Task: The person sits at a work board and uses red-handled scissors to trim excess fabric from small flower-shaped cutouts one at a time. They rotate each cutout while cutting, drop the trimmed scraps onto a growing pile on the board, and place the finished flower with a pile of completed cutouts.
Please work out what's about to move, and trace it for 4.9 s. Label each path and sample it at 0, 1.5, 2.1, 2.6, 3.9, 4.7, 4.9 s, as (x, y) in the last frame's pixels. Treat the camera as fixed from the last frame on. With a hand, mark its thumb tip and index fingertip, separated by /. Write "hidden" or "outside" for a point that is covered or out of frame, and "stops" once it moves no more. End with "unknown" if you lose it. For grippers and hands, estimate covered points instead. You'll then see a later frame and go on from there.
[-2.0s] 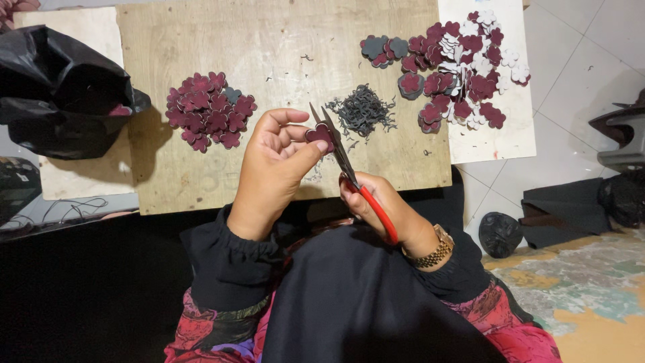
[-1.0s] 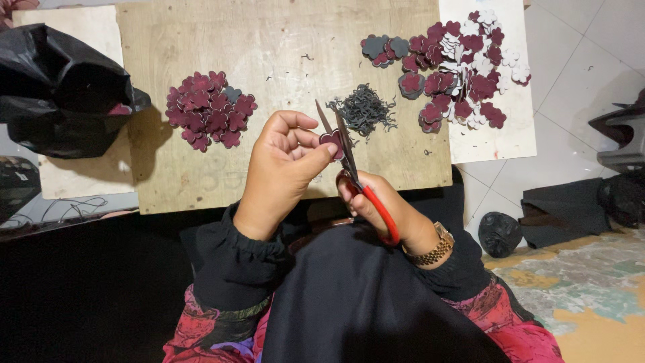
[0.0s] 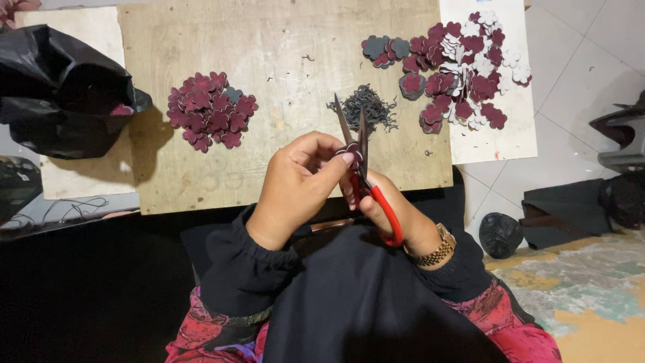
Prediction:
maroon flower cutout: (351, 155) (351, 157) (344, 154) (339, 152) (324, 141) (325, 147) (326, 146)
left hand: (349, 156)/(347, 156) (342, 151)/(340, 150) (336, 148)/(334, 141) (332, 145)/(333, 138) (324, 143)/(324, 124) (325, 147)/(308, 124) (324, 147)/(309, 124)
right hand: (367, 206)/(346, 192) (365, 202)/(351, 197) (361, 200)/(354, 199) (358, 195)/(354, 198) (350, 194)/(349, 198) (355, 205)/(349, 200) (361, 206)/(347, 202)

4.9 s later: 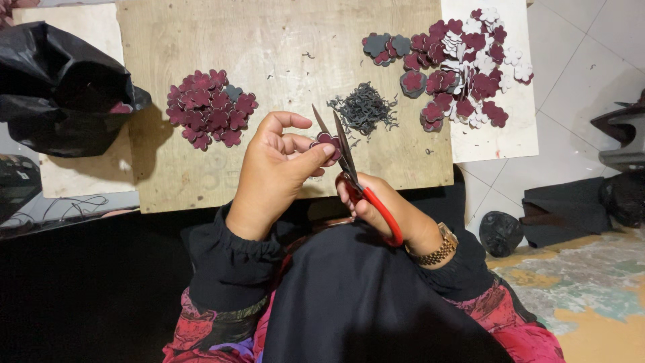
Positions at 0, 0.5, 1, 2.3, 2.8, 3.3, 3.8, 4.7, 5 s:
red-handled scissors: (354, 177) (353, 177) (351, 178) (360, 175) (360, 173) (360, 172) (356, 173) (360, 162) (347, 172)
maroon flower cutout: (326, 147) (326, 147) (322, 147) (350, 156) (349, 151) (343, 152) (331, 151) (319, 143) (320, 148)
left hand: (325, 148)/(309, 125) (325, 148)/(306, 125) (317, 145)/(299, 120) (343, 156)/(341, 158) (344, 149)/(344, 147) (333, 144)/(338, 143) (326, 138)/(330, 137) (284, 135)/(311, 117) (313, 143)/(318, 137)
right hand: (362, 208)/(347, 203) (357, 206)/(350, 201) (350, 199)/(353, 203) (361, 202)/(348, 195) (362, 195)/(349, 193) (358, 193)/(352, 197) (352, 192)/(351, 198) (356, 179)/(354, 192) (342, 201)/(339, 195)

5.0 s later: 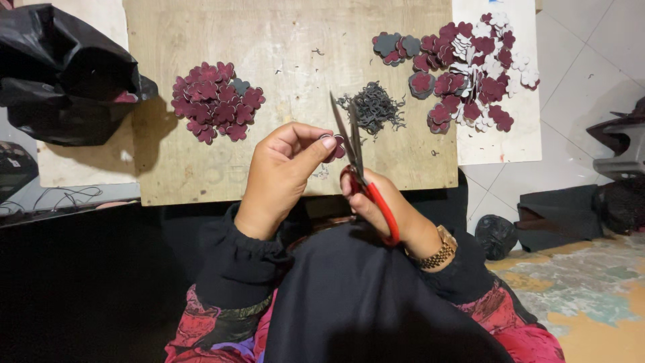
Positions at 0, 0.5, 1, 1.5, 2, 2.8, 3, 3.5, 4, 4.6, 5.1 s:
red-handled scissors: (359, 172) (354, 176) (359, 174) (370, 170) (386, 167) (370, 173) (358, 175) (347, 176) (357, 175) stops
maroon flower cutout: (333, 147) (329, 151) (332, 149) (344, 138) (361, 137) (344, 138) (326, 140) (313, 144) (328, 143) (323, 143) (321, 144)
left hand: (326, 142)/(331, 135) (326, 146)/(326, 145) (331, 144)/(330, 141) (313, 134)/(331, 109) (326, 127)/(345, 107) (332, 135)/(332, 125) (324, 141)/(322, 116) (314, 144)/(301, 119) (328, 142)/(313, 121) (322, 143)/(307, 124) (320, 141)/(320, 132)
right hand: (353, 201)/(348, 195) (357, 201)/(349, 200) (355, 190)/(355, 198) (366, 191)/(353, 191) (381, 194)/(362, 184) (351, 201)/(353, 191) (339, 204)/(340, 191) (351, 207)/(332, 194) (356, 204)/(346, 195) (348, 195)/(346, 197) (358, 200)/(339, 194)

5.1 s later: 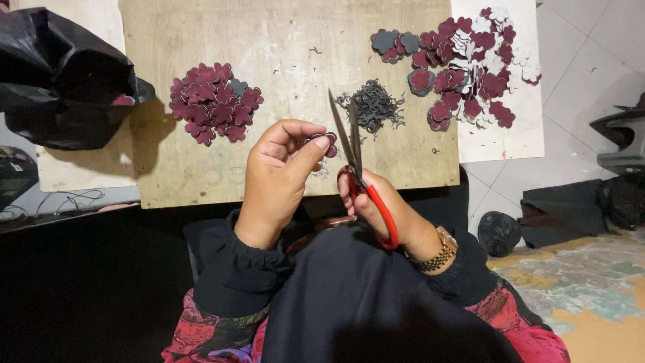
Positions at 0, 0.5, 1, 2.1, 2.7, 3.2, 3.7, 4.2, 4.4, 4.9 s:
red-handled scissors: (359, 175) (355, 179) (354, 181) (386, 146) (434, 138) (445, 137) (446, 136) (444, 140) (447, 143) (449, 136)
maroon flower cutout: (322, 144) (319, 150) (318, 151) (230, 112) hidden hidden hidden hidden hidden hidden
maroon flower cutout with gray backing: (421, 80) (421, 80) (421, 80) (421, 80) (421, 80) (421, 80) (422, 79) (404, 105) (402, 117) (402, 120)
left hand: (322, 142)/(321, 132) (327, 150)/(321, 131) (322, 150)/(304, 124) (235, 124)/(228, 110) (331, 159)/(283, 112) (431, 82)/(416, 62) (436, 71)/(433, 61) (408, 102)/(405, 97) (410, 115)/(411, 110) (410, 117)/(409, 113)
right hand: (361, 200)/(342, 195) (356, 206)/(346, 200) (356, 209)/(351, 203) (386, 157)/(375, 173) (429, 143)/(411, 157) (438, 139)/(420, 153) (437, 139)/(420, 153) (429, 137)/(417, 152) (427, 139)/(418, 154) (424, 130)/(410, 148)

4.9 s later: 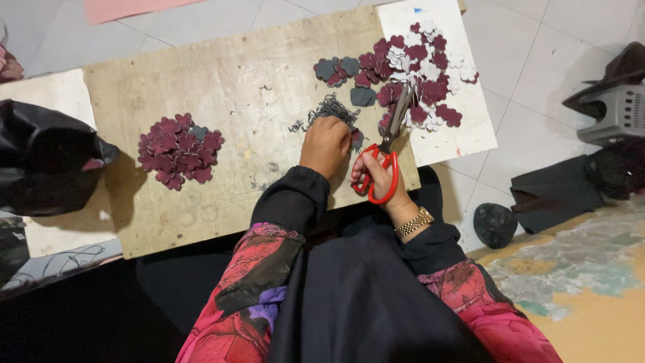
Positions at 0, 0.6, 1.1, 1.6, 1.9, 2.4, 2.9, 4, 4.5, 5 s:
red-handled scissors: (386, 146) (383, 147) (365, 141) (302, 186) (284, 203) (299, 199) (297, 201) (294, 206) stops
maroon flower cutout with gray backing: (354, 136) (337, 146) (308, 140) (272, 158) (275, 164) (291, 162) (292, 162) (273, 164) (264, 158) (271, 165)
gray fabric piece: (358, 143) (342, 153) (331, 150) stops
left hand: (351, 134)/(348, 131) (332, 146)/(327, 142) (298, 145)/(295, 137) (237, 169)/(244, 162) (241, 176)/(240, 169) (268, 172)/(264, 169) (269, 172)/(265, 170) (245, 167)/(247, 162) (241, 171)/(233, 151) (251, 177)/(230, 154)
right hand: (363, 144)/(355, 162) (358, 145)/(349, 145) (340, 147)/(343, 151) (290, 219)/(291, 207) (276, 244)/(272, 217) (299, 232)/(289, 215) (297, 227)/(293, 223) (292, 230)/(298, 231) (288, 226)/(295, 232) (289, 236)/(291, 231)

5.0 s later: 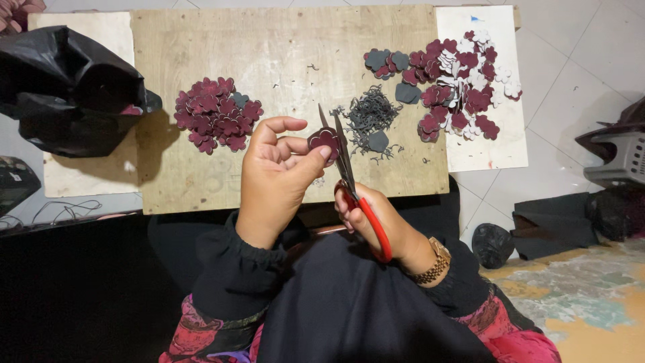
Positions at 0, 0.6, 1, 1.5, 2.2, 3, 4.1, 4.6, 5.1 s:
maroon flower cutout with gray backing: (324, 144) (327, 147) (325, 150) (333, 159) (341, 165) (349, 167) (339, 168) (325, 164) (318, 159)
left hand: (322, 150)/(303, 124) (324, 151)/(304, 125) (320, 154)/(301, 124) (324, 160)/(317, 155) (335, 166)/(329, 161) (344, 167)/(341, 170) (330, 163)/(328, 165) (321, 155)/(319, 154) (315, 148)/(315, 145)
right hand: (353, 215)/(341, 212) (360, 212)/(349, 214) (357, 214)/(349, 217) (359, 218)/(344, 215) (371, 216)/(341, 212) (361, 216)/(342, 206) (357, 215)/(349, 214) (354, 210)/(348, 214) (347, 202)/(350, 214)

